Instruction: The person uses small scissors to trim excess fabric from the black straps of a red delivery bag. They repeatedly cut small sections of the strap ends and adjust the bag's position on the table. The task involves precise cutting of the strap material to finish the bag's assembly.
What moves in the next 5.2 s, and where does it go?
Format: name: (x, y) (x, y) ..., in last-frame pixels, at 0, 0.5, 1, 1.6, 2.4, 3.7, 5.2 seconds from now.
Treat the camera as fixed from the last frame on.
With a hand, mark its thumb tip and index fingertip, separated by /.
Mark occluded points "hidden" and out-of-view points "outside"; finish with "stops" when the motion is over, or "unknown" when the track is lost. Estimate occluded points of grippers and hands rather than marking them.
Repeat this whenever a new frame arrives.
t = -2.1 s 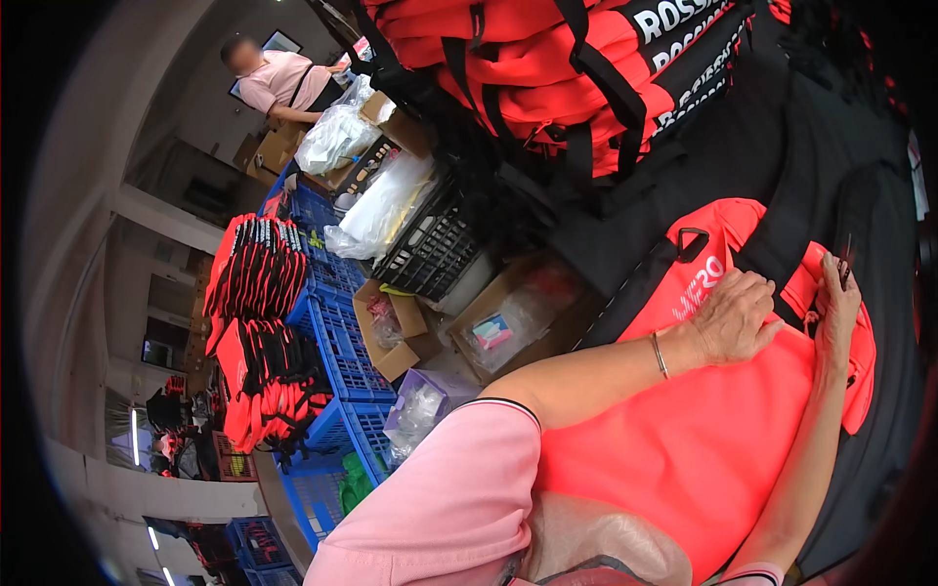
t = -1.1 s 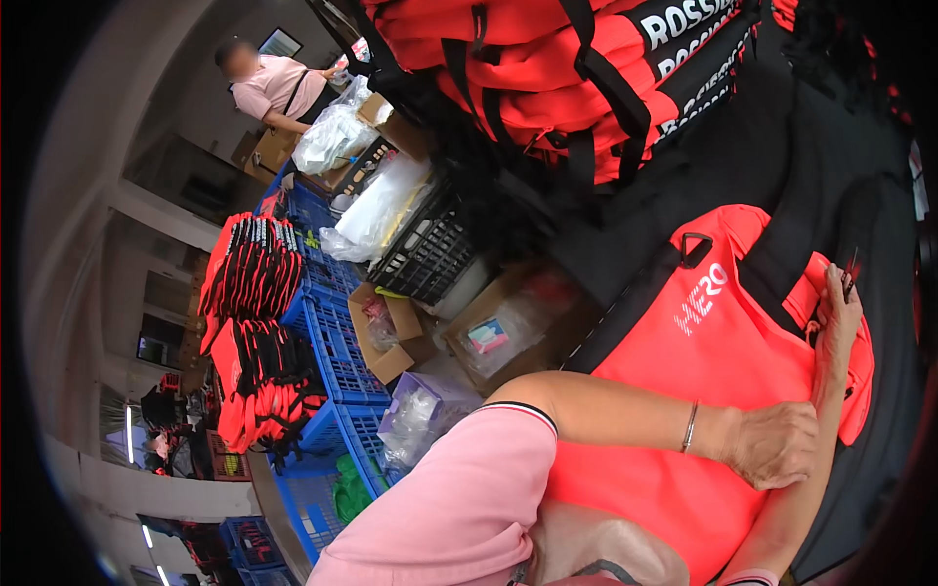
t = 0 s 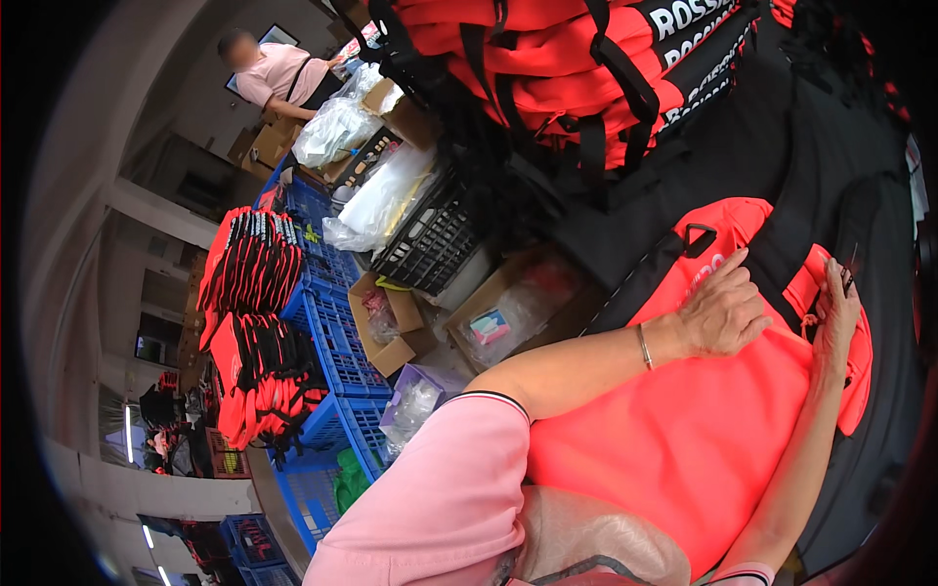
small black thread scissors: (849, 274) (854, 280) (855, 278) (812, 278) (803, 279) (856, 276) (868, 264)
left hand: (765, 324)/(747, 322) (769, 317)/(754, 315) (764, 315)/(751, 314) (784, 284)/(774, 305) (776, 275)/(774, 295) (763, 316)/(751, 294) (831, 371)/(795, 376)
right hand: (834, 262)/(832, 271) (844, 265)/(840, 272) (843, 262)/(839, 267) (790, 286)/(777, 296) (786, 283)/(775, 287) (852, 267)/(844, 259) (868, 242)/(861, 235)

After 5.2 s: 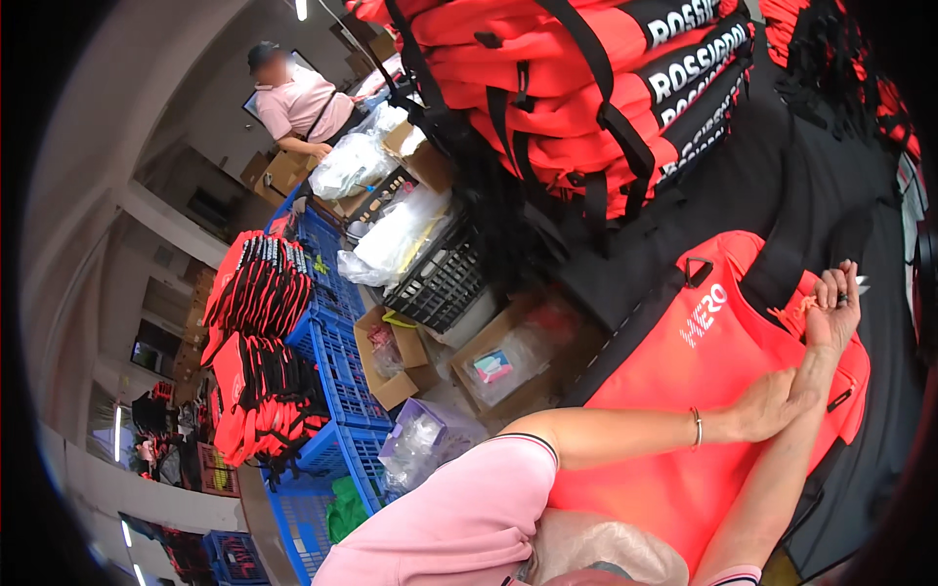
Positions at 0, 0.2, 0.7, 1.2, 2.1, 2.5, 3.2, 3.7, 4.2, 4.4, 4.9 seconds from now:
small black thread scissors: (853, 286) (872, 284) (853, 300) stops
left hand: (819, 387)/(785, 396) (806, 396)/(784, 402) (789, 362)/(776, 376) (780, 341)/(773, 374) (779, 340)/(774, 371) (780, 344)/(772, 372) (781, 347)/(773, 374) (796, 463)/(786, 481) (705, 566)/outside (788, 443)/(796, 459) (753, 332)/(758, 312)
right hand: (852, 265)/(845, 260) (872, 265)/(865, 259) (851, 290)/(844, 281) (847, 292)/(840, 285) (845, 293)/(839, 287) (844, 292)/(838, 286) (845, 290)/(838, 282) (843, 285)/(835, 279) (844, 283)/(836, 279) (844, 286)/(836, 281) (848, 291)/(841, 283)

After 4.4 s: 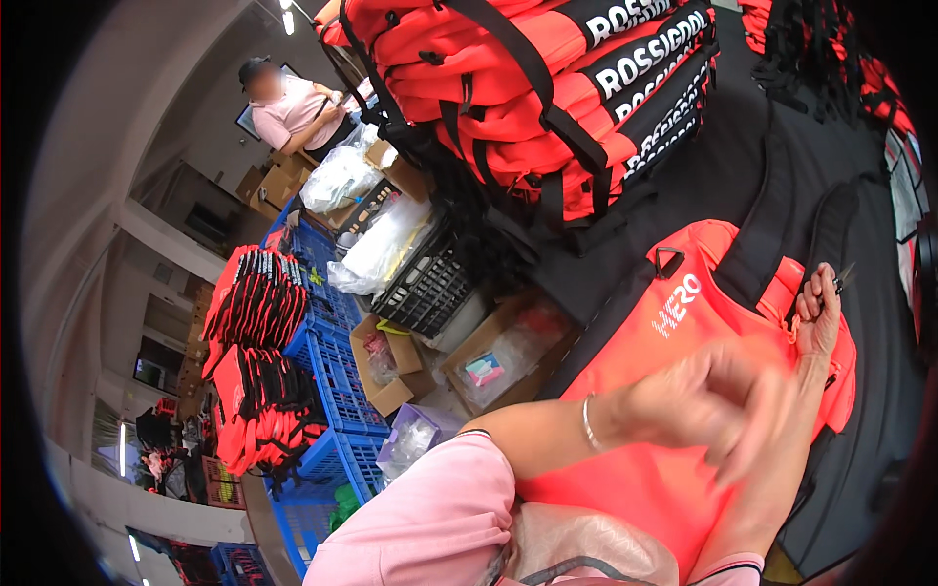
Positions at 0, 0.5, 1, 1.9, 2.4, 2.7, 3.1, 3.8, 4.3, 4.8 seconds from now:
small black thread scissors: (838, 281) (840, 285) (887, 257) (850, 316) (845, 319) (847, 318) (845, 319) (836, 304) (843, 310) (844, 309)
left hand: (733, 442)/(751, 459) (731, 324)/(736, 303) (735, 309)/(715, 323) (734, 309)/(728, 310) (627, 549)/(647, 534) (500, 560)/outside (502, 285)/(537, 312) outside (198, 214)/(210, 220) (284, 373)/(288, 382)
right hand: (829, 270)/(821, 266) (834, 276)/(826, 268) (883, 247)/(873, 235) (848, 307)/(852, 306) (847, 312)/(851, 307) (847, 309)/(851, 308) (846, 311)/(849, 312) (853, 314)/(856, 313) (845, 302)/(848, 302) (850, 301)/(853, 301)

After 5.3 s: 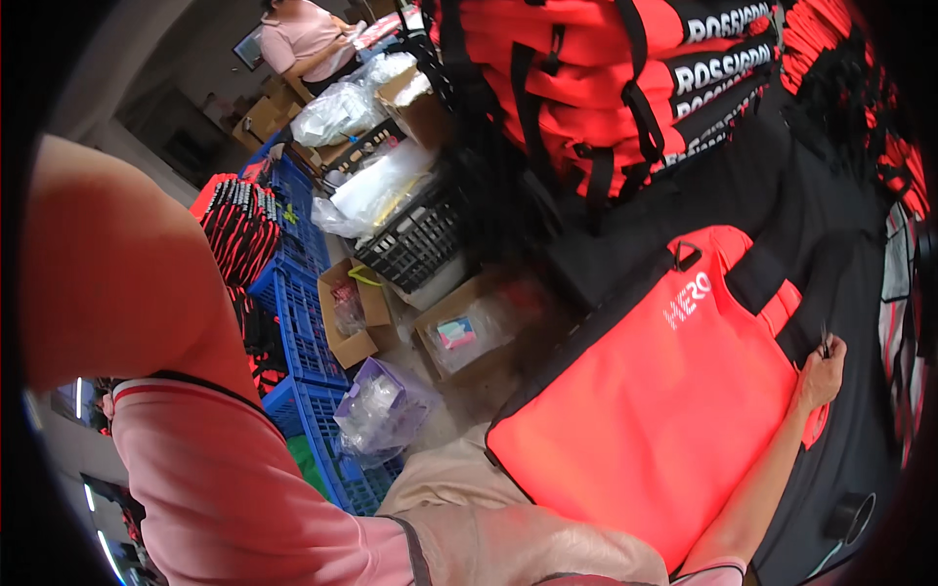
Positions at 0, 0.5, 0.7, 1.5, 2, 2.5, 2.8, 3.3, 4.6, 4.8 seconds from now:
red backpack with black straps: (665, 396) (663, 392) (685, 400) (692, 395) (655, 392) (662, 395) (664, 399) stops
small black thread scissors: (825, 346) (849, 353) (857, 365) (856, 364) (843, 362) (848, 365) (849, 369) (826, 299) (833, 313) (828, 314)
left hand: (216, 266)/(219, 269) (761, 291)/(774, 270) (706, 342)/(715, 318) (714, 291)/(712, 285) (694, 273)/(687, 279) (756, 317)/(755, 299) (754, 369)/(763, 334) (753, 368)/(755, 345) stops
right hand: (828, 337)/(830, 338) (846, 337)/(842, 342) (852, 340)/(848, 346) (849, 339)/(846, 346) (842, 343)/(839, 346) (847, 347)/(843, 348) (847, 349)/(842, 351) (823, 294)/(824, 298) (822, 305)/(821, 309) (823, 305)/(821, 313)

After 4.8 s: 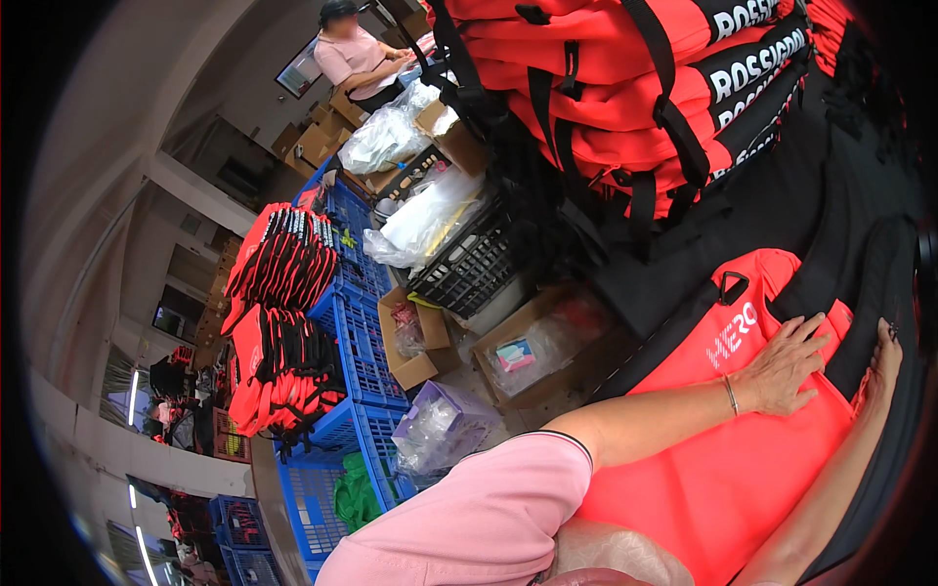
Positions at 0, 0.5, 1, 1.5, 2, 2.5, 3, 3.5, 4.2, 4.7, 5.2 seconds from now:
red backpack with black straps: (724, 432) (733, 440) (732, 443) (730, 432) (733, 436) (739, 429) (740, 428) (738, 430) (732, 429) (736, 461) (742, 467)
small black thread scissors: (893, 333) (918, 348) (837, 456) (826, 561) (743, 570) (782, 540) (785, 541) (757, 499) (706, 558) (745, 563) (723, 536)
left hand: (813, 399)/(817, 372) (825, 368)/(827, 352) (893, 243)/(887, 244) (764, 545)/(765, 529) (684, 555)/(701, 540) (707, 568)/(713, 550) (714, 554)/(721, 540) (726, 540)/(721, 537) (724, 534)/(740, 515) (716, 498)/(736, 476) (706, 513)/(727, 501)
right hand: (889, 322)/(886, 331) (906, 331)/(904, 347) (828, 433)/(831, 456) (827, 547)/(836, 523) (733, 551)/(738, 548) (776, 523)/(768, 534) (784, 529)/(779, 535) (759, 513)/(761, 473) (720, 562)/(721, 537) (743, 564)/(752, 548) (715, 541)/(731, 537)

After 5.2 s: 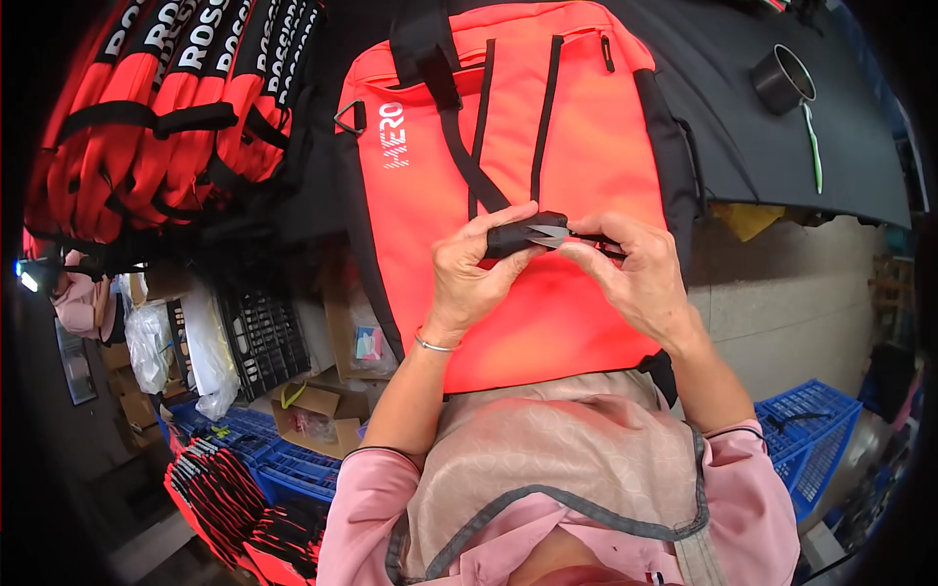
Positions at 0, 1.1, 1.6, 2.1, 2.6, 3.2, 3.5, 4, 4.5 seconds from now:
red backpack with black straps: (513, 193) (509, 190) (510, 192) (521, 213) (519, 213) (503, 203) (502, 189) (492, 190) (511, 189)
small black thread scissors: (572, 239) (575, 241) (596, 245) (618, 283) (580, 239) (555, 184) (547, 154) (595, 189) (580, 221)
left hand: (537, 249)/(534, 222) (537, 254)/(538, 230) (541, 271)/(542, 246) (484, 326)/(478, 303) (465, 368)/(513, 384) (516, 298)/(495, 250) (537, 271)/(526, 251) (544, 251)/(531, 237) (540, 251)/(531, 235)
right hand: (570, 250)/(582, 231) (569, 250)/(579, 237) (589, 247)/(595, 240) (598, 287)/(608, 280) (559, 257)/(570, 262) (517, 197)/(534, 206) (520, 169)/(542, 183) (578, 187)/(572, 166) (572, 231)/(587, 211)

